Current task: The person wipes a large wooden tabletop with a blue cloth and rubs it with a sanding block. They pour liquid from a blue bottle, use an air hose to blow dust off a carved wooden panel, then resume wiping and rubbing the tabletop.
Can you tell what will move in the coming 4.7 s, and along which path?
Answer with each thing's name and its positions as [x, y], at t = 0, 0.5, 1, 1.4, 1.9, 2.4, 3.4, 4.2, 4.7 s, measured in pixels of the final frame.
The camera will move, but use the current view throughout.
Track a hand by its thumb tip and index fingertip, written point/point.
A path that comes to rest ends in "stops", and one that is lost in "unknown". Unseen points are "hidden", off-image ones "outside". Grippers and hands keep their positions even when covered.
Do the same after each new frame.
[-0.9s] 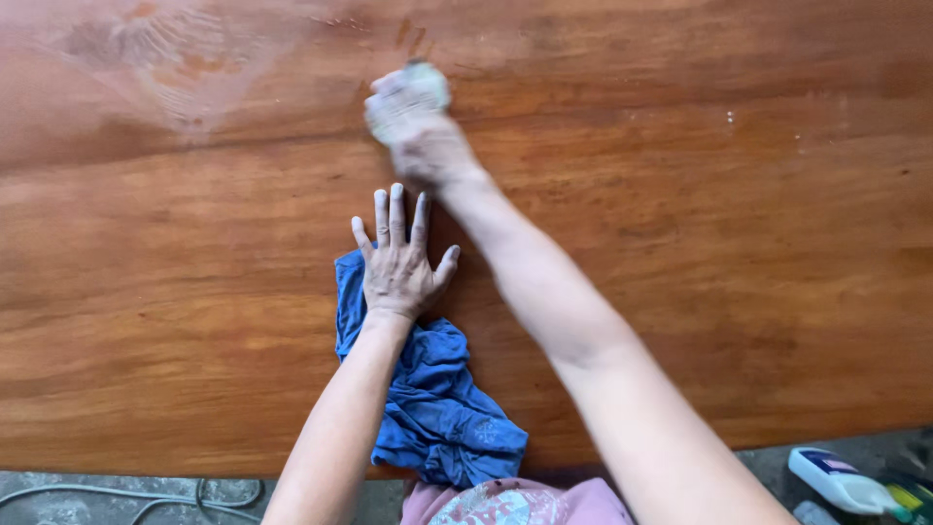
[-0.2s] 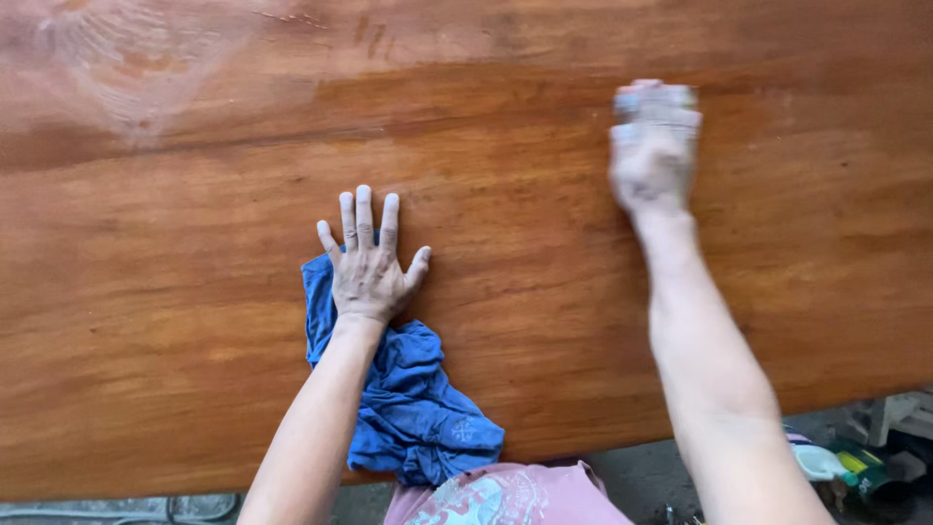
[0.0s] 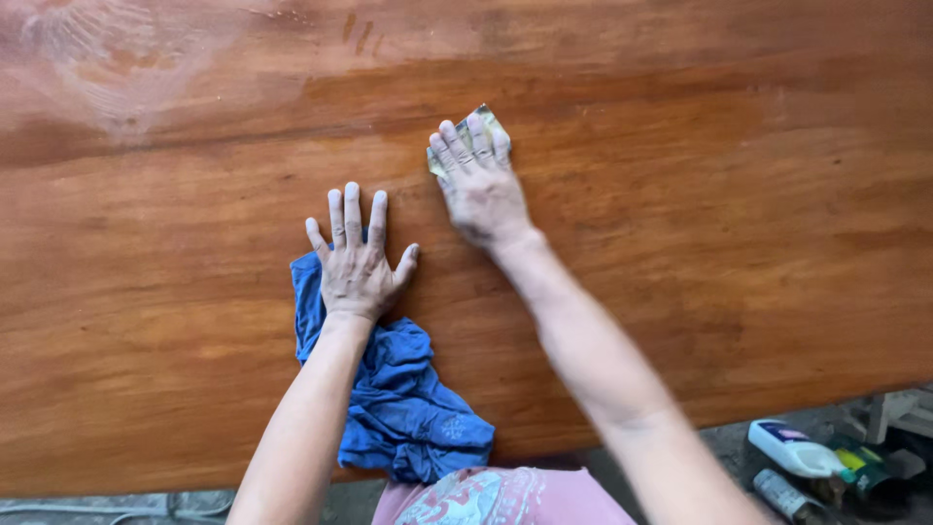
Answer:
folded sandpaper sanding block: [469, 143] [755, 125] [662, 123] [683, 120] [660, 108] [903, 88] [656, 88] [651, 96] [658, 91]
right hand: [485, 157]/[488, 119] [726, 106]/[731, 87] [599, 126]/[636, 89] [603, 125]/[636, 85] [589, 115]/[625, 75] [880, 97]/[910, 70] [634, 124]/[595, 110] stops

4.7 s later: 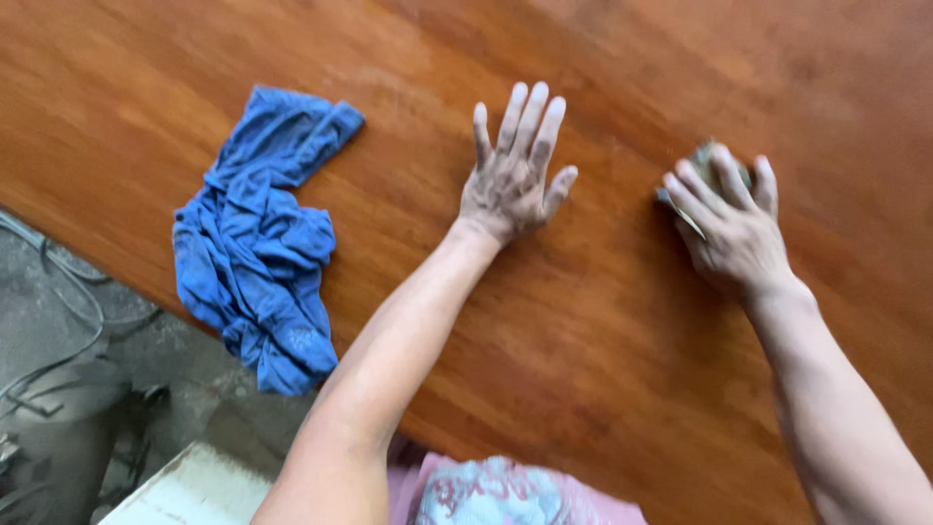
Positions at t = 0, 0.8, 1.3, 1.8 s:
folded sandpaper sanding block: [707, 188] [755, 213] [648, 147] [571, 106]
right hand: [659, 205]/[643, 170] [719, 206]/[702, 189] [628, 186]/[614, 155] [579, 163]/[565, 111]

